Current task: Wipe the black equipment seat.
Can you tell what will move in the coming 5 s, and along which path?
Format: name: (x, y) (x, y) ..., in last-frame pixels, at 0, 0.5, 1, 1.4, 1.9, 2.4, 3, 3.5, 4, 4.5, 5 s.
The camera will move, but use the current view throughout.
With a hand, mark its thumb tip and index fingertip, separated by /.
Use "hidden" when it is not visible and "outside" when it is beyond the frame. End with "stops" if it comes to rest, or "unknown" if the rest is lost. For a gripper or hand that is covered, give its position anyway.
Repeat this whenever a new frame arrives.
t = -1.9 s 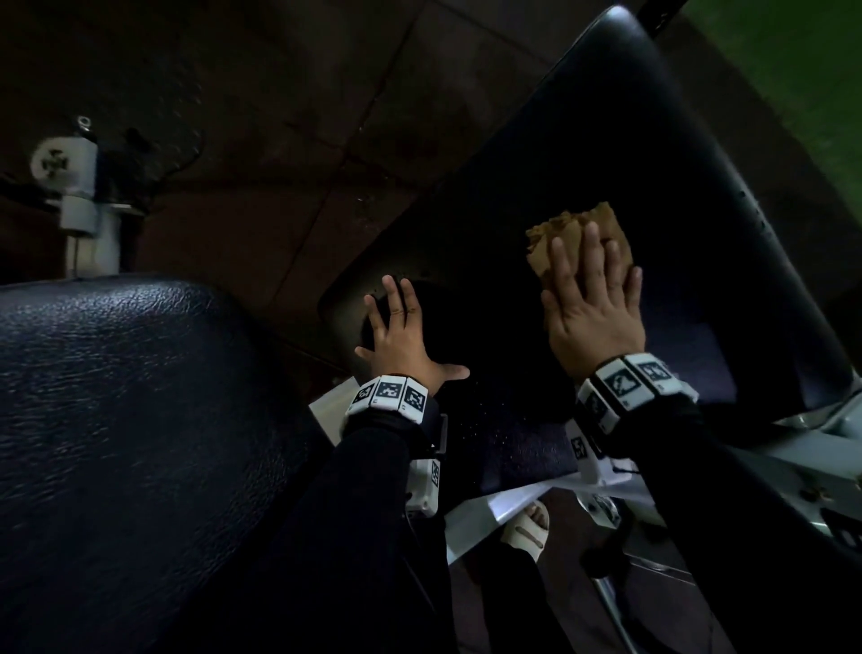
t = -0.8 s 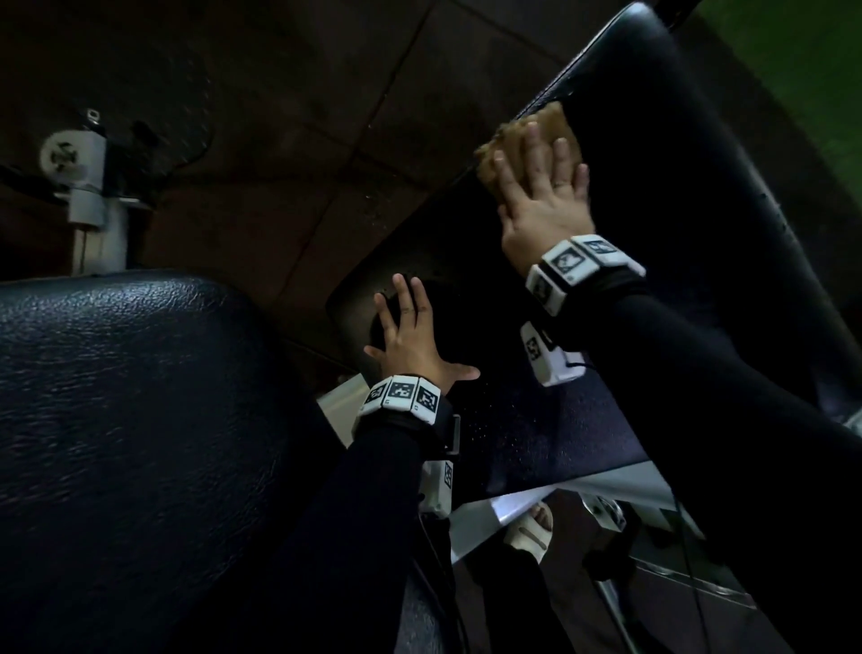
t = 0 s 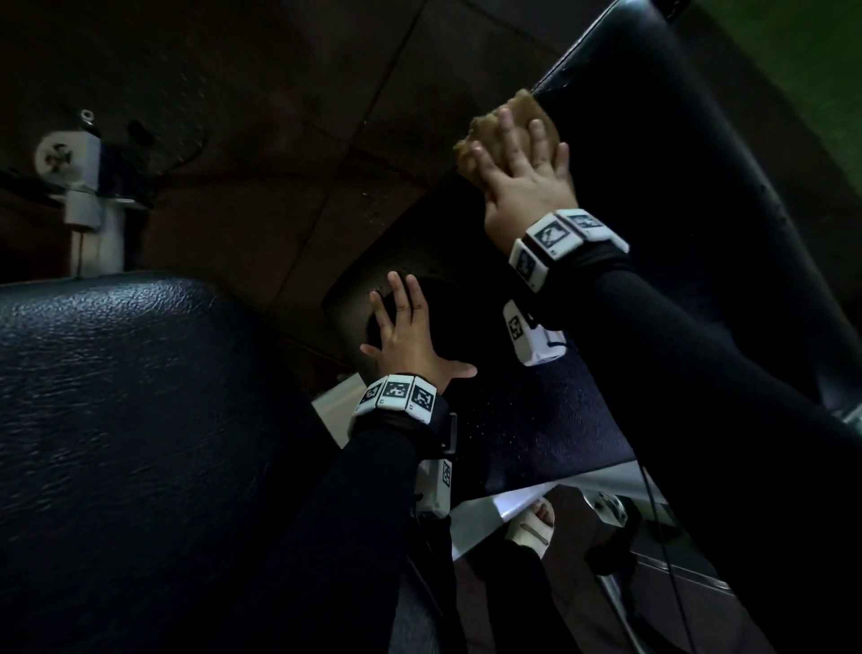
brown cleaning cloth: (506, 138) (589, 244) (640, 298) (777, 367) (844, 309) (825, 368) (806, 341) (771, 201) (794, 276) (736, 215) (749, 173)
left hand: (478, 373)/(408, 278) (480, 372)/(410, 277) (480, 374)/(409, 276) (496, 374)/(435, 271) (503, 376)/(444, 276) stops
right hand: (491, 204)/(470, 146) (576, 308)/(569, 251) (609, 345)/(614, 293) (716, 386)/(776, 355) (845, 318)/(861, 306) (759, 373)/(832, 349) (756, 355)/(811, 312) (774, 210)/(792, 180) (738, 298)/(784, 243) (672, 262)/(699, 200) (691, 202)/(728, 140)

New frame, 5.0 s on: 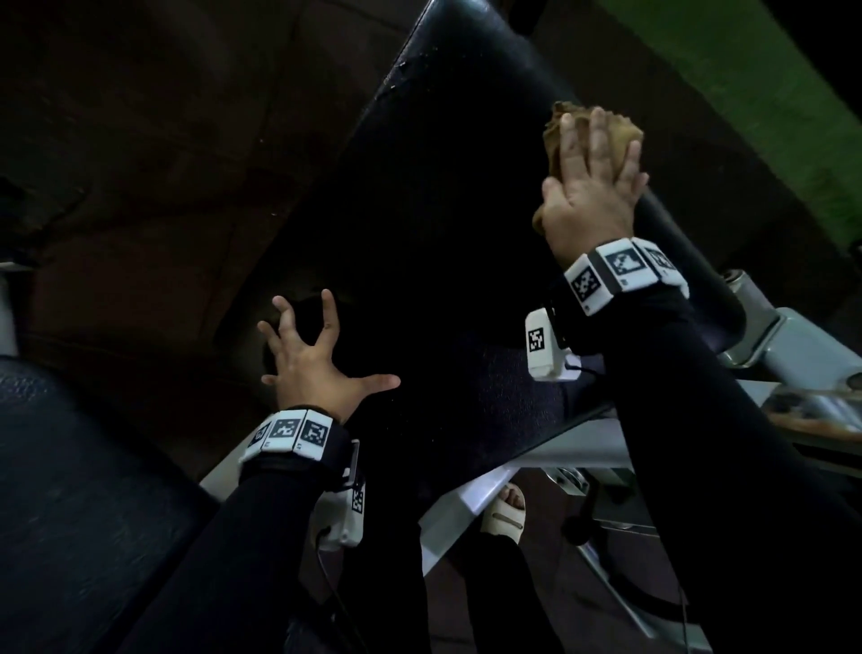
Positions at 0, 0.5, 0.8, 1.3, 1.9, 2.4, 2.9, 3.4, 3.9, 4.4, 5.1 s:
brown cleaning cloth: (593, 144) (558, 110) (452, 12) (500, 81) (481, 95) (431, 9) (451, 229) (489, 369) (510, 373) (504, 420) (385, 469)
left hand: (403, 379)/(331, 291) (402, 379)/(328, 290) (402, 379)/(328, 291) (402, 378)/(328, 291) (401, 380)/(329, 291) (401, 381)/(328, 291) (401, 381)/(329, 290) (402, 388)/(349, 346) (528, 386)/(465, 347) (526, 440)/(476, 405) (399, 473)/(348, 470)
right hand: (548, 180)/(569, 114) (525, 150)/(551, 91) (419, 77)/(420, 18) (483, 141)/(482, 79) (464, 174)/(462, 104) (422, 79)/(405, 19) (460, 313)/(433, 249) (490, 434)/(473, 386) (548, 355)/(590, 292) (545, 356)/(583, 289) (543, 357)/(579, 289)

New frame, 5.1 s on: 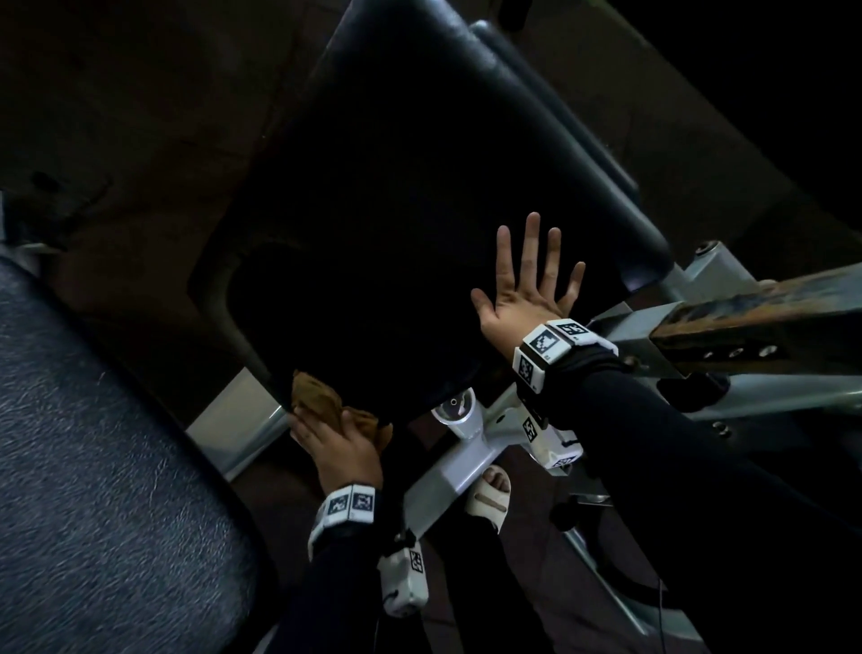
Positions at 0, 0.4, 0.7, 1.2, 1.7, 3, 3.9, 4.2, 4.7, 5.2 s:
brown cleaning cloth: (333, 409) (392, 356) (336, 401) (319, 379) (298, 285) (331, 233) (294, 212) (224, 256) (258, 228) (242, 215)
left hand: (344, 411)/(298, 409) (407, 369)/(362, 352) (348, 402)/(304, 400) (330, 377)/(288, 386) (313, 288)/(271, 287) (358, 249)/(319, 217) (324, 228)/(279, 201) (243, 263)/(203, 258) (284, 239)/(240, 231) (281, 238)/(238, 221)
right hand: (471, 295)/(499, 226) (471, 295)/(500, 225) (470, 295)/(498, 226) (440, 271)/(462, 197) (421, 272)/(453, 195) (422, 273)/(457, 198) (423, 275)/(457, 197) (421, 273)/(456, 195) (422, 273)/(456, 193) (389, 140)/(457, 42)

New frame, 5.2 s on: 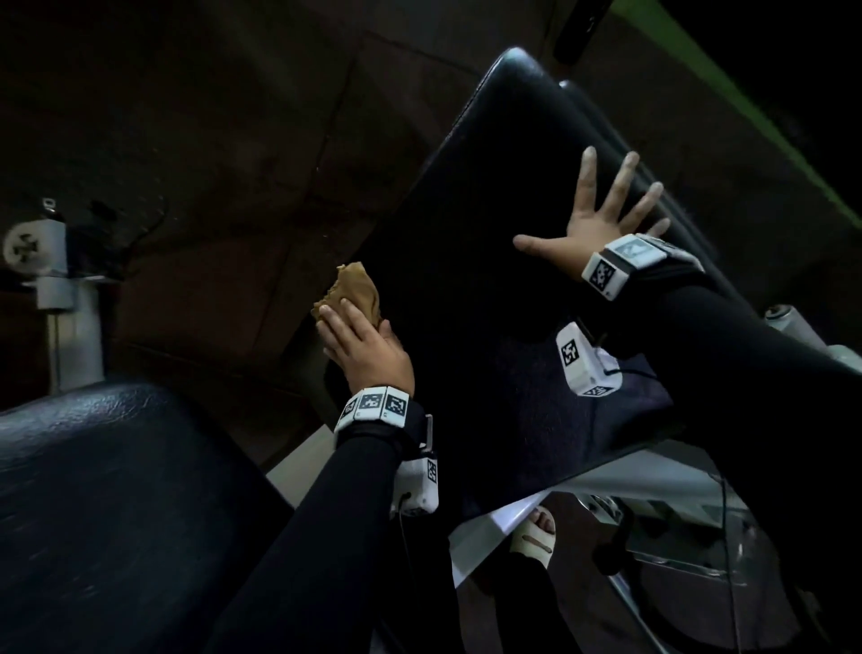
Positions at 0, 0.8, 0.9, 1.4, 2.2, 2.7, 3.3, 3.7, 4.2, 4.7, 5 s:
brown cleaning cloth: (349, 298) (437, 117) (447, 95) (495, 56) (419, 162) (410, 173) (377, 220) (309, 315) (288, 370) (315, 409) (351, 455)
left hand: (387, 322)/(343, 303) (432, 133)/(427, 121) (443, 115)/(441, 98) (517, 97)/(489, 60) (444, 176)/(422, 155) (426, 189)/(408, 172) (383, 232)/(374, 221) (314, 317)/(296, 314) (310, 364)/(278, 365) (340, 409)/(307, 410) (373, 456)/(342, 453)
right hand: (512, 241)/(591, 150) (496, 236)/(585, 151) (496, 236)/(584, 154) (500, 218)/(583, 151) (494, 236)/(584, 152) (492, 236)/(586, 146) (493, 239)/(584, 149) (496, 239)/(586, 148) (499, 242)/(588, 153) (522, 267)/(586, 188) (552, 353)/(590, 288)

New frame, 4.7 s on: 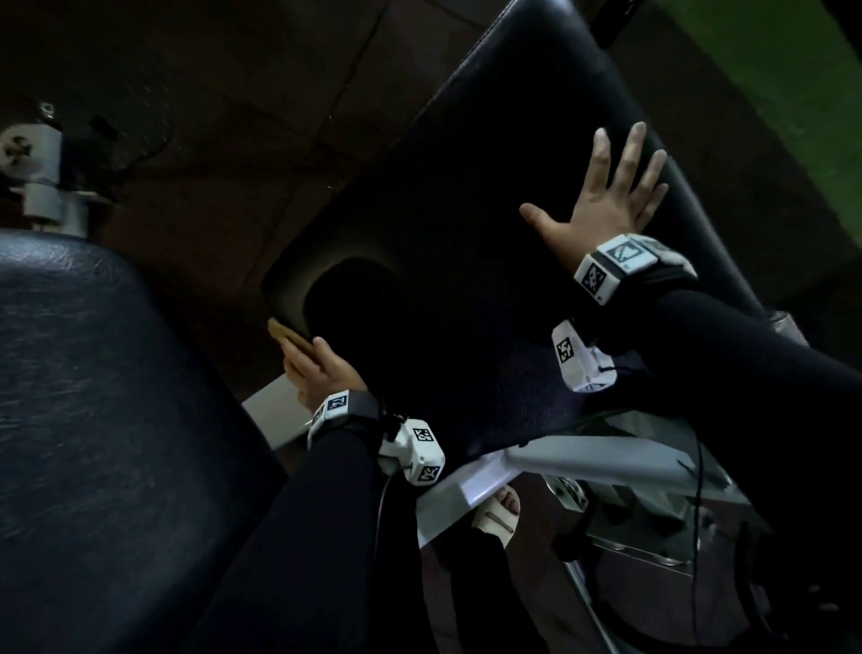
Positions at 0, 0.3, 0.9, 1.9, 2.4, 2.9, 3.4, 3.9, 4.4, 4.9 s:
brown cleaning cloth: (290, 337) (321, 389) (365, 419) (477, 362) (530, 370) (597, 415) (620, 413) (511, 445) (435, 470) (519, 442)
left hand: (315, 340)/(281, 338) (343, 393)/(312, 387) (391, 453)/(367, 412) (413, 356)/(427, 293) (432, 365)/(430, 294) (440, 374)/(430, 295) (430, 407)/(432, 296) stops
right hand: (520, 209)/(598, 132) (538, 304)/(587, 241) (550, 356)/(582, 298) (449, 389)/(487, 337) (496, 404)/(523, 350) (574, 414)/(643, 402) (613, 401)/(667, 401) (511, 429)/(563, 425) (418, 458)/(477, 446) (523, 427)/(573, 423)

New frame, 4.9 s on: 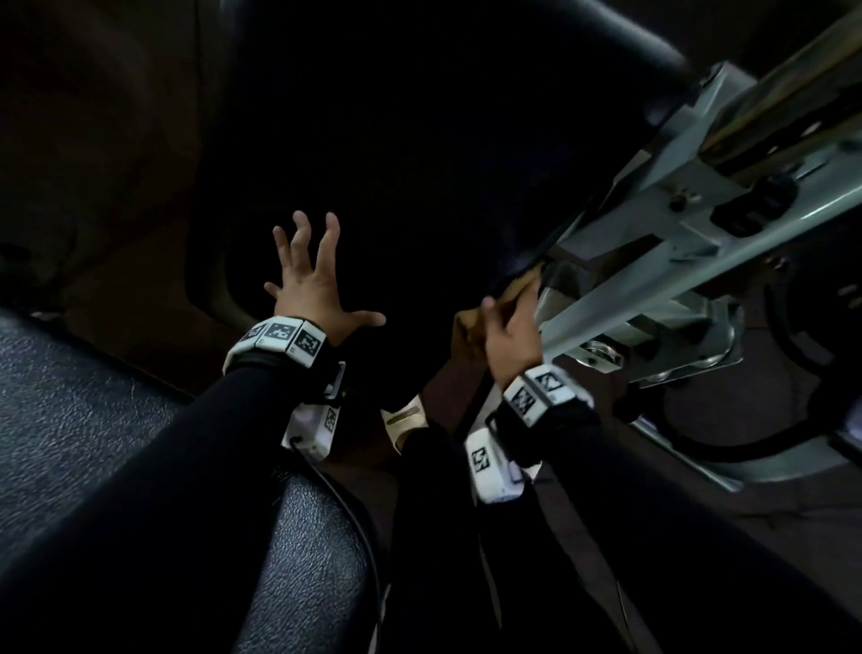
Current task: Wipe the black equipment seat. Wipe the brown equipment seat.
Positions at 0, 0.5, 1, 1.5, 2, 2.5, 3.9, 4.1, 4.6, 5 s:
brown cleaning cloth: (492, 313) (553, 266) (664, 359) outside outside outside outside outside outside outside
left hand: (386, 321)/(329, 214) (382, 315)/(326, 215) (553, 364)/(521, 297) (754, 523)/(736, 415) (847, 651)/(812, 509) outside outside outside outside outside
right hand: (485, 296)/(535, 269) (538, 252)/(580, 214) (653, 383)/(649, 315) outside outside outside outside outside outside outside

